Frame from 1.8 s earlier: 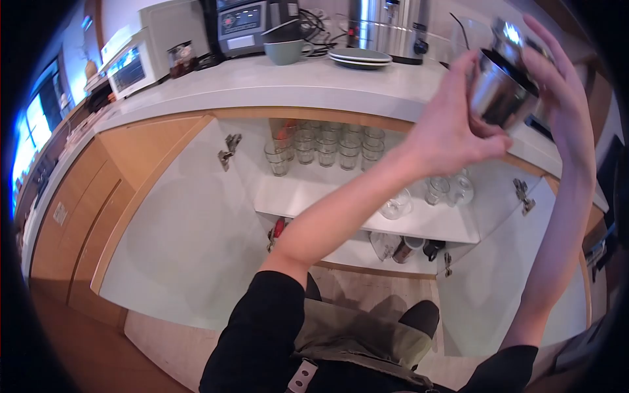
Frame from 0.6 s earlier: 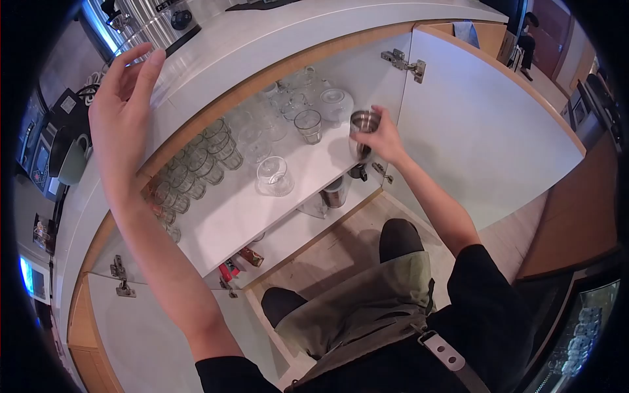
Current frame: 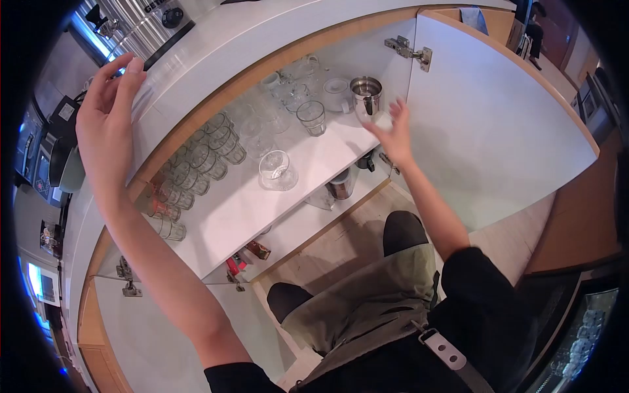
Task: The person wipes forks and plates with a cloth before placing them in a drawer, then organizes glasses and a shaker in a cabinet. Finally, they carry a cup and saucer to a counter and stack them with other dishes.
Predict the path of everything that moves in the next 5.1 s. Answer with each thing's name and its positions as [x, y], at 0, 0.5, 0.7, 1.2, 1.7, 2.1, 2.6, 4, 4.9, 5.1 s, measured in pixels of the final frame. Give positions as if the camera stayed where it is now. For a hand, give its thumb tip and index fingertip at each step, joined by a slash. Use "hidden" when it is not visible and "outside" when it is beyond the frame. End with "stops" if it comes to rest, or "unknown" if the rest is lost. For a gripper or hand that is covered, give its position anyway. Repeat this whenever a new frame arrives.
wooden cabinet door with white inside: [152, 344] [152, 344] [152, 344] [152, 344] [190, 342] [204, 268] [202, 255] hidden hidden hidden
wooden cabinet door with white inside: [493, 123] [493, 123] [493, 123] [493, 123] [473, 145] [417, 80] [338, 29] hidden hidden hidden
left hand: [136, 64]/[132, 58] [152, 79]/[160, 75] [151, 76]/[161, 76] [91, 347]/[71, 333] outside [254, 246]/[260, 251] [222, 183]/[218, 179] [60, 152]/[51, 175] unknown
right hand: [368, 127]/[396, 105] [404, 267]/[404, 243] [412, 280]/[412, 246] [571, 199]/[568, 169] [555, 248]/[543, 236] [255, 200]/[290, 235] [181, 129]/[186, 150] [128, 83]/[143, 79] unknown

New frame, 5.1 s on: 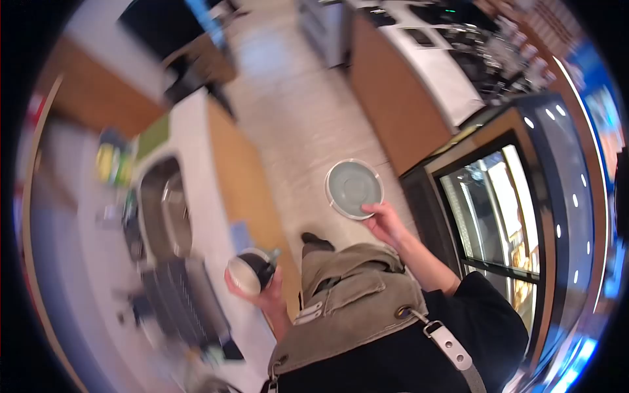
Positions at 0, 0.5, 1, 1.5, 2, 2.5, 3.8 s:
black cup with white inside: [250, 272] [230, 85] [252, 15] outside outside outside outside
green cup with white inside: [269, 260] [249, 89] [266, 17] outside outside outside outside
green saucer: [354, 188] [373, 99] [327, 30] outside outside outside outside
left hand: [275, 270]/[226, 272] [244, 85]/[219, 64] [262, 9]/outside outside outside outside outside
right hand: [365, 207]/[358, 194] [365, 106]/[367, 105] [322, 33]/[325, 35] outside outside outside outside

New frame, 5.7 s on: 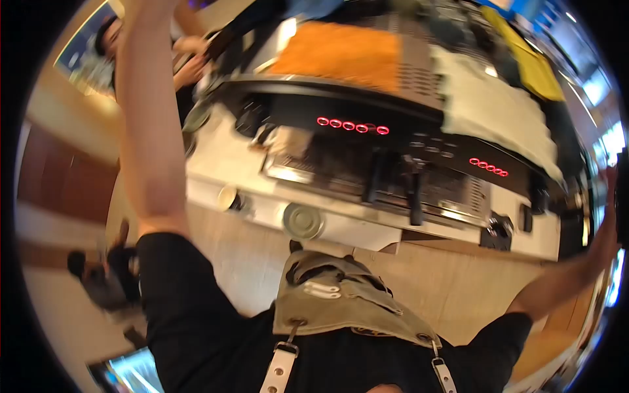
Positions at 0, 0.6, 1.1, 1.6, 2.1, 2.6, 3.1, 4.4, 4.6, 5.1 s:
black cup with white inside: [230, 198] [234, 198] [240, 200] [241, 207] [252, 208] [264, 216] [286, 255] [485, 38] [482, 39] hidden
green cup with white inside: [244, 204] [244, 209] [242, 204] [240, 199] [237, 192] [245, 199] [248, 213] [305, 228] [301, 226] [389, 20]
right hand: [599, 216]/[600, 190] [253, 228]/[255, 227] [235, 197]/[241, 198] [236, 203]/[235, 197] [249, 203]/[244, 198] [263, 209]/[253, 207] [293, 249]/[272, 226] [478, 55]/[487, 30] [476, 54]/[486, 28] outside

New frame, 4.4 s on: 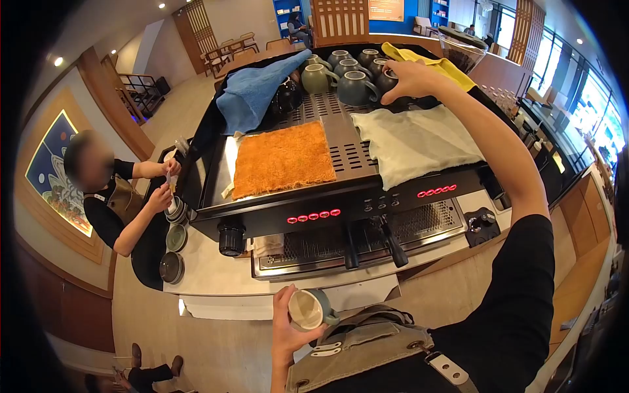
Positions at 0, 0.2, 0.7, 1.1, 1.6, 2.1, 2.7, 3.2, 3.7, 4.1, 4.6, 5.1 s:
green cup with white inside: [310, 309] [305, 308] [305, 142] [317, 76] [317, 94] [319, 94] [319, 94] hidden hidden hidden hidden hidden
blue cloth: [254, 90] [254, 90] [254, 90] [254, 90] [254, 90] [256, 92] [253, 91] [284, 86] stops
yellow cloth: [437, 67] [437, 67] [437, 67] [437, 67] [437, 67] [437, 67] [437, 67] [437, 67] [426, 74] [415, 67] [400, 77] [386, 84]
left hand: [323, 325]/[293, 288] [320, 328]/[291, 284] [337, 186]/[269, 96] [274, 152]/[225, 96] [199, 116]/[191, 96] [226, 77]/[223, 82] [239, 75]/[240, 69] [354, 64]/[347, 51] [297, 140]/[296, 125] [343, 70]/[337, 55] [376, 92]/[369, 75] [199, 296]/[207, 305]
right hand: [389, 102]/[388, 72] [387, 102]/[387, 71] [332, 115]/[284, 98] [315, 100]/[309, 64] [316, 114]/[309, 80] [329, 117]/[308, 75] [518, 272]/[526, 245] [455, 67]/[449, 62] [439, 59]/[435, 57] [386, 24]/[384, 24] [450, 84]/[443, 72] [537, 249]/[519, 236]

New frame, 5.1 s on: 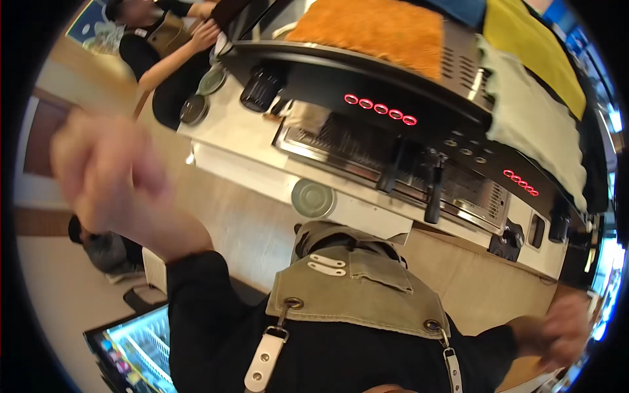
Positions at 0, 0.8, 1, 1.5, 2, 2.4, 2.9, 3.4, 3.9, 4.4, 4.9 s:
green saucer: [313, 197] [309, 201] [283, 202] [226, 157] [216, 81] [216, 80] [218, 79] [232, 82] [236, 83] [231, 85] [229, 86]
black saucer: hidden hidden hidden [194, 159] [164, 181] [168, 182] [169, 170] [222, 125] stops
left hand: [131, 165]/[153, 180] [293, 198]/[291, 191] [266, 192]/[267, 188] [185, 155]/[196, 152] [156, 188]/[160, 185] [161, 191]/[163, 188] [163, 176]/[166, 175] [215, 118]/[218, 120] [209, 101]/[212, 102] [205, 86]/[202, 79] [202, 82]/[203, 78]
right hand: [555, 345]/[557, 315] [320, 209]/[327, 209] [294, 211]/[302, 213] [231, 159]/[237, 157] [221, 81]/[223, 81] [220, 78]/[221, 79] [221, 78]/[227, 75] [230, 86]/[241, 79] [232, 87]/[245, 80] [228, 87]/[240, 79] [226, 86]/[235, 80]

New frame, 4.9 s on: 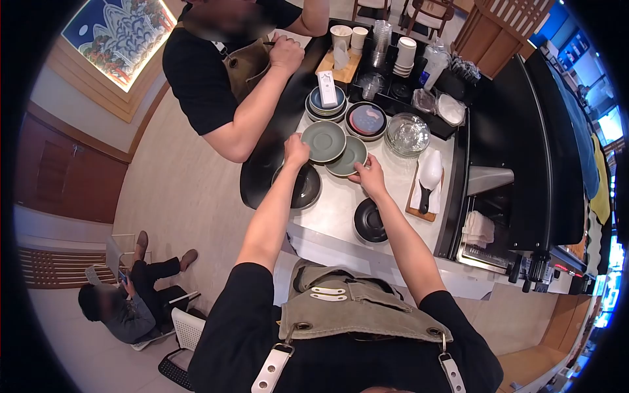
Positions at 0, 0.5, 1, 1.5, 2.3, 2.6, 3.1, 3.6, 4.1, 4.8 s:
green saucer: [348, 157] [324, 151] [318, 149] stops
black saucer: [371, 220] [371, 220] [371, 220] [371, 220] [376, 210] [376, 201] [377, 176] [369, 163] [366, 157] hidden
stack of black saucers topped with a blue patterned coaster: [366, 120] [366, 120] [366, 120] [368, 119] [366, 124] [366, 135] [365, 143] [365, 151] [364, 145] [366, 129]
left hand: [304, 143]/[303, 136] [301, 144]/[297, 134] [305, 141]/[302, 137] [363, 133]/[365, 135] [362, 137]/[360, 135] [362, 146]/[361, 146] [356, 158]/[358, 160] [356, 163]/[358, 167] [354, 158]/[357, 159] [352, 140]/[356, 143]
right hand: [356, 163]/[361, 153] [339, 154]/[336, 144] [339, 154]/[339, 144] [390, 238]/[399, 231] [384, 226]/[394, 217] [385, 216]/[395, 207] [381, 186]/[394, 177] [378, 169]/[388, 157] [374, 169]/[385, 152] [381, 210]/[381, 198]

